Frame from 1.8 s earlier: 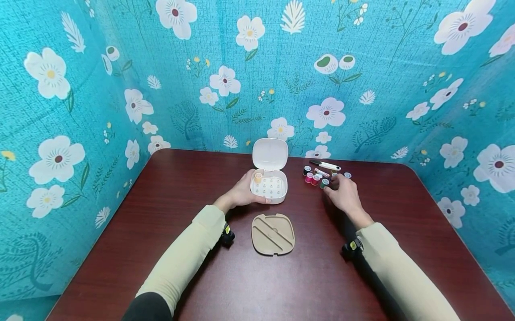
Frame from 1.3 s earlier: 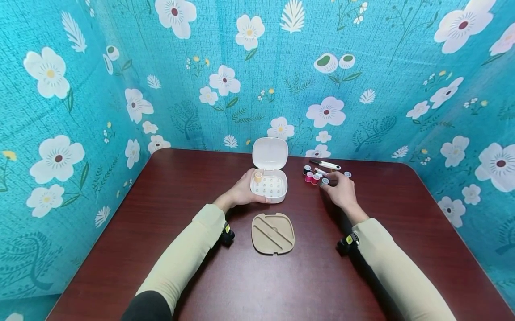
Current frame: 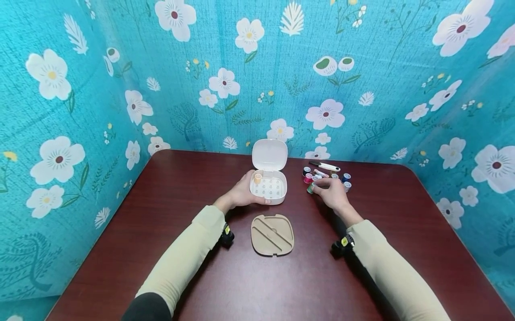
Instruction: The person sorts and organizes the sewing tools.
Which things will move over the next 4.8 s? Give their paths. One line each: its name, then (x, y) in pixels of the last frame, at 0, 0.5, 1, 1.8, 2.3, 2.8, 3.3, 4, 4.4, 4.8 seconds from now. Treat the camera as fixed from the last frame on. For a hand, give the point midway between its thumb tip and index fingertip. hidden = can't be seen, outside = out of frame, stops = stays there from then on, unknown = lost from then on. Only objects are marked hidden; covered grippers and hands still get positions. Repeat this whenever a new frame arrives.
green thread spool: (311, 188) (302, 184) (291, 182) (276, 178) (272, 176) (268, 175) (265, 177) stops
right hand: (317, 185) (307, 181) (297, 179) (282, 174) (277, 172) (272, 173) (269, 175) (268, 177) stops

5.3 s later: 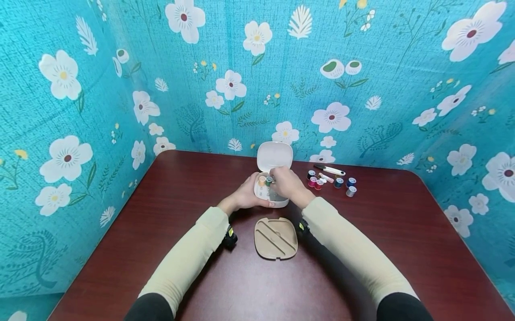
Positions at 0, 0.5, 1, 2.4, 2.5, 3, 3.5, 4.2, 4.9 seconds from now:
right hand: (275, 183) (277, 184) (283, 185) (305, 189) (307, 189) (318, 192) (328, 187) (324, 180) (323, 182)

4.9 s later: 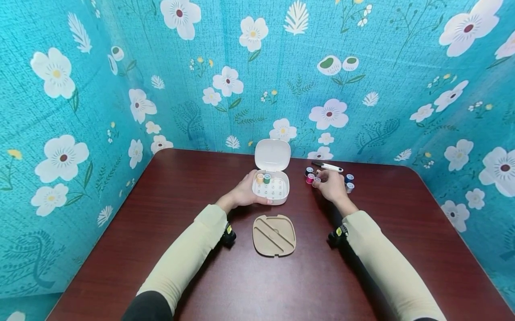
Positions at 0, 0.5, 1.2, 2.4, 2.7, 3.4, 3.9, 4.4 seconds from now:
red thread spool: (316, 183) (315, 184) (303, 185) (286, 180) (281, 179) (277, 177) stops
right hand: (320, 179) (320, 181) (309, 182) (291, 177) (287, 175) (282, 173) (278, 175) (277, 177)

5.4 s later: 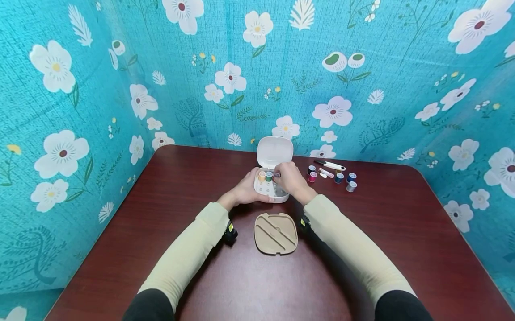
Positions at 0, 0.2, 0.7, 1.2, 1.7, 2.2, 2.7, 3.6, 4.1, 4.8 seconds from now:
right hand: (278, 176) (277, 176) (279, 177) (282, 176) (287, 179) (293, 181) (301, 184) (318, 182) (322, 177) (320, 173)

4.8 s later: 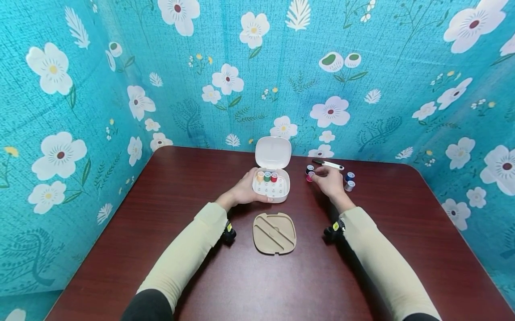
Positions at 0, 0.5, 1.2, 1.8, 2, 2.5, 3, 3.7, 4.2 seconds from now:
pink thread spool: (311, 177) (309, 177) (306, 179) (297, 177) (294, 175) (288, 175) (283, 175) stops
right hand: (318, 173) (315, 173) (311, 175) (302, 172) (300, 171) (294, 171) (288, 171) (288, 172) (286, 175)

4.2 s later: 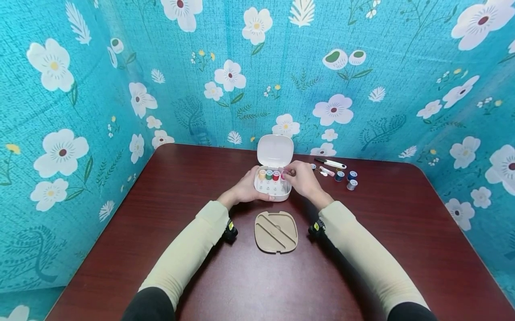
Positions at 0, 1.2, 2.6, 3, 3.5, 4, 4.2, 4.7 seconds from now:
right hand: (288, 173) (286, 174) (293, 178) (297, 180) (306, 180) (315, 179) (318, 176) (322, 168)

